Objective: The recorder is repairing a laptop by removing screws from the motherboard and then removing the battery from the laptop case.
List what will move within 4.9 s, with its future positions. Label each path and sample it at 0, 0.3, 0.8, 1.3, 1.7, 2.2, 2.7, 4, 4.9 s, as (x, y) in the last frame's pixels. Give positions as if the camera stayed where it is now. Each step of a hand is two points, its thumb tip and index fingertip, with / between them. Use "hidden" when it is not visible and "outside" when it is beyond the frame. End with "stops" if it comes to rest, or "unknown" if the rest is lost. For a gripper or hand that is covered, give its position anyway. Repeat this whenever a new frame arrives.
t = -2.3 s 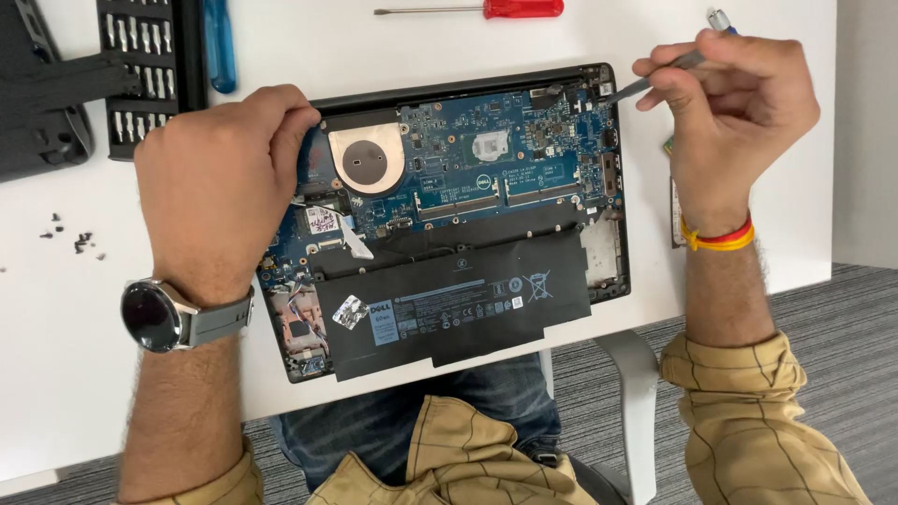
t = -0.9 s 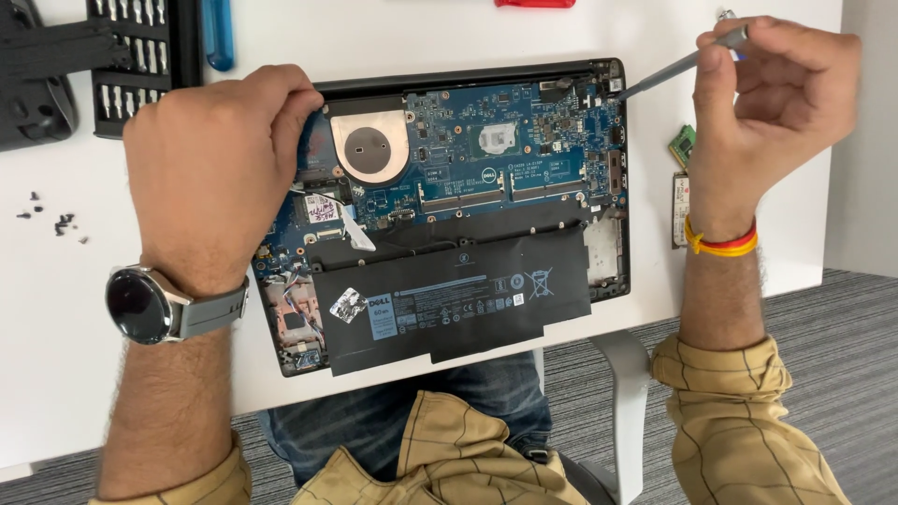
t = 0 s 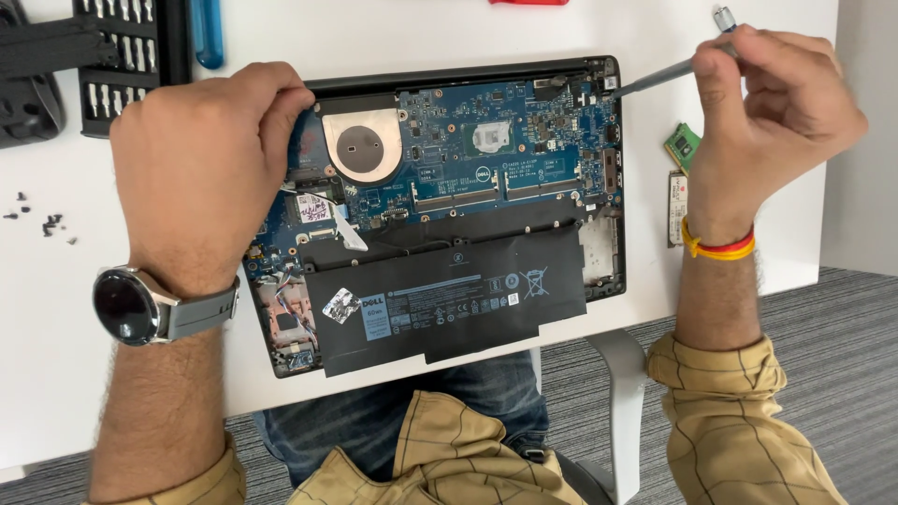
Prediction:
gray precision screwdriver: (678, 70) (678, 69) (676, 68) (670, 65) (682, 106) (645, 113) (667, 123) (671, 76) (688, 64)
left hand: (307, 89)/(289, 85) (307, 87)/(288, 83) (305, 87)/(286, 83) (301, 86)/(283, 82) (311, 108)/(276, 97) (293, 97)/(272, 92) (295, 99)/(276, 95) (297, 95)/(281, 94) (286, 125)/(271, 126)
right hand: (705, 53)/(734, 36) (709, 39)/(726, 31) (708, 38)/(753, 39) (700, 51)/(738, 38) (704, 108)/(758, 89) (646, 116)/(697, 104) (677, 125)/(739, 118) (689, 46)/(715, 35) (694, 50)/(748, 22)

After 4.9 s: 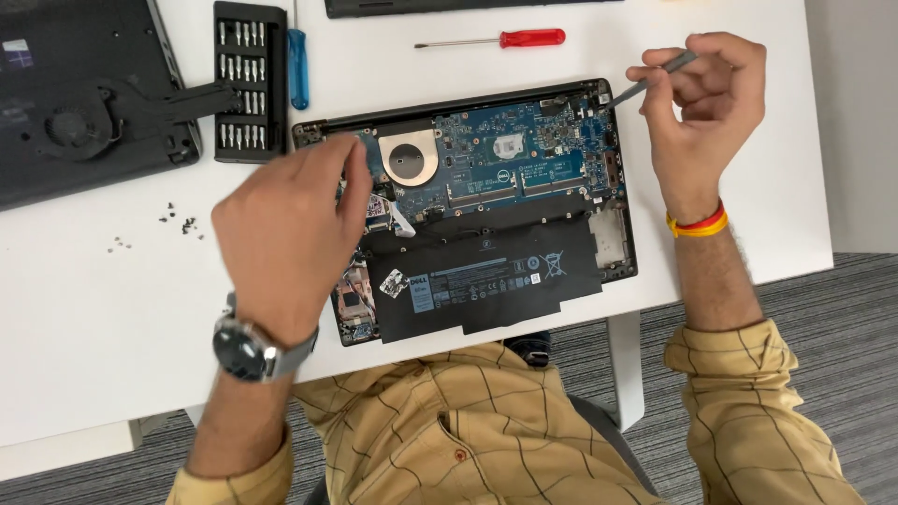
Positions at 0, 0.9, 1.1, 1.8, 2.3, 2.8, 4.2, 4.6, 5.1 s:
gray precision screwdriver: (654, 77) (676, 81) (695, 108) (503, 294) (586, 234) (596, 230) (616, 237) (600, 276) (595, 209)
tiny screw: hidden hidden (606, 135) (416, 342) (192, 324) (216, 315) (207, 328) stops
left hand: (357, 147)/(346, 148) (325, 304)/(319, 290) (339, 317)/(332, 299) (414, 352)/(407, 331) (196, 331)/(187, 317) (223, 318)/(207, 298) (176, 335)/(166, 321) (371, 358)/(349, 332) (337, 334)/(319, 320)
right hand: (659, 65)/(693, 44) (689, 73)/(721, 51) (724, 92)/(764, 70) (534, 283)/(565, 261) (634, 245)/(614, 240) (641, 238)/(620, 231) (664, 241)/(640, 238) (618, 264)/(643, 252) (609, 215)/(607, 197)

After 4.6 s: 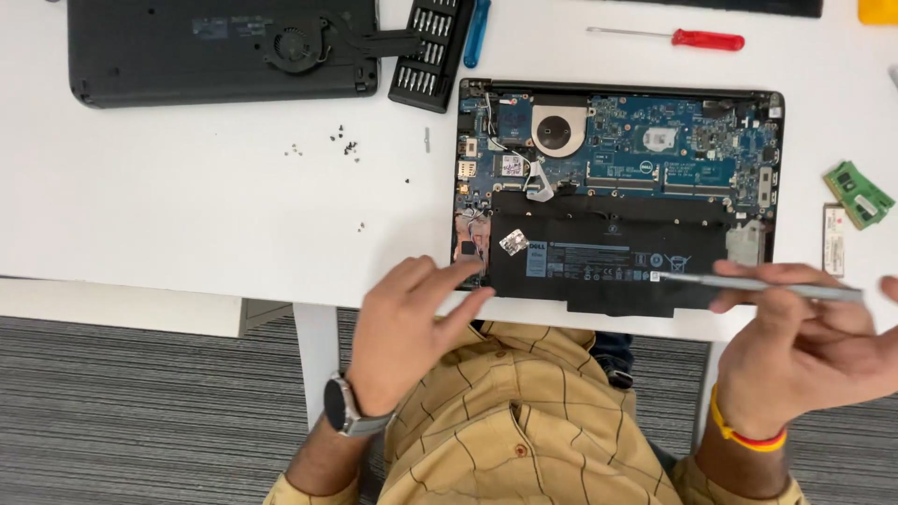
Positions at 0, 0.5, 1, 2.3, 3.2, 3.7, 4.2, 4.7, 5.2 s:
gray precision screwdriver: (761, 286) (784, 213) (673, 196) (674, 173) (737, 63) (702, 69) (702, 40) hidden hidden
left hand: (486, 298)/(471, 268) (464, 265)/(453, 247) (453, 253)/(446, 238) (582, 145)/(557, 159) (597, 125)/(593, 117) (598, 122)/(602, 98) (725, 32)/outside (697, 83)/(740, 28) (704, 71)/(738, 6)
right hand: (791, 279)/(826, 273) (799, 224)/(807, 201) (638, 205)/(657, 161) (644, 179)/(647, 129) (757, 51)/(720, 71) (699, 55)/(687, 68) (670, 67)/(686, 37) (665, 103)/(670, 83) (666, 83)/(678, 40)

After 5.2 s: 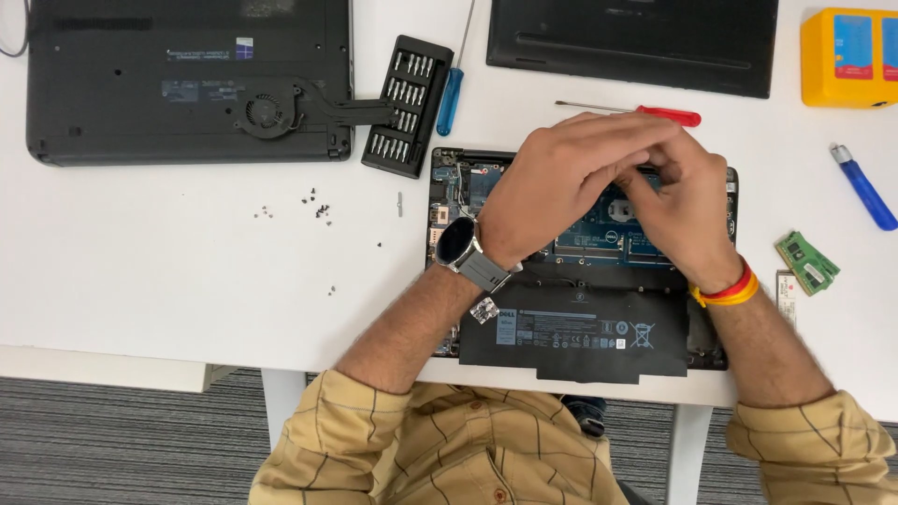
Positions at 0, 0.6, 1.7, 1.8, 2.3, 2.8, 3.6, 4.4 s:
gray precision screwdriver: hidden (631, 141) (631, 128) (628, 130) (623, 136) (629, 136) (635, 129) (860, 109)
left hand: (645, 163)/(668, 114) (635, 167)/(655, 122) (567, 175)/(551, 173) (567, 175)/(550, 173) (563, 170)/(550, 172) (565, 173)/(554, 171) (566, 172)/(557, 170) (585, 214)/(576, 164)
right hand: (615, 163)/(623, 128) (612, 166)/(614, 154) (617, 152)/(638, 111) (616, 154)/(639, 115) (607, 159)/(631, 126) (613, 160)/(634, 130) (617, 155)/(630, 126) (843, 126)/outside

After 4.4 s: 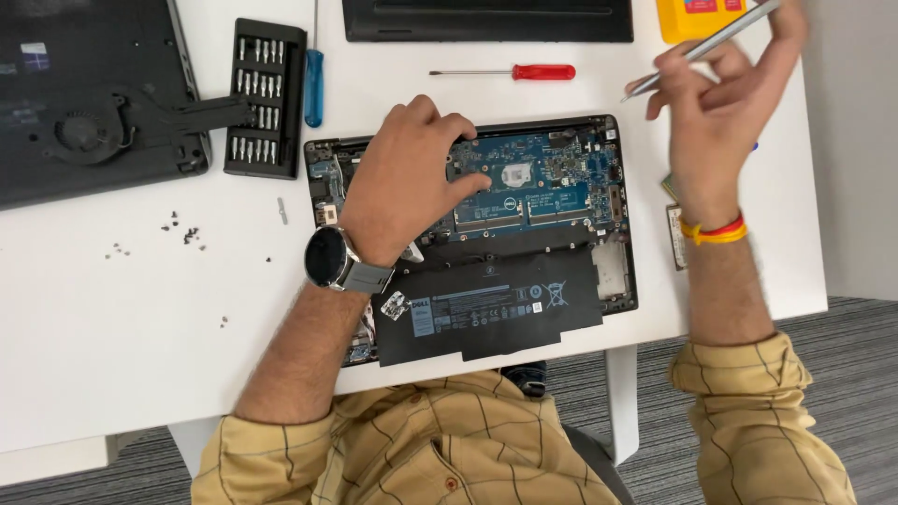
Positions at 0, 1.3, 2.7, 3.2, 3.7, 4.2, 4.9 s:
gray precision screwdriver: (702, 48) (638, 110) (630, 118) (627, 100) (623, 83) (594, 91) hidden
left hand: (484, 188)/(465, 139) (480, 190)/(461, 142) (479, 190)/(462, 141) (679, 86)/(670, 72) (642, 72)/(654, 68) (623, 71)/(617, 68) (678, 87)/(667, 76)
right hand: (691, 66)/(761, 10) (641, 104)/(692, 90) (642, 90)/(673, 84) (625, 90)/(631, 98) (590, 110)/(605, 83) (562, 110)/(574, 96) (619, 113)/(626, 97)

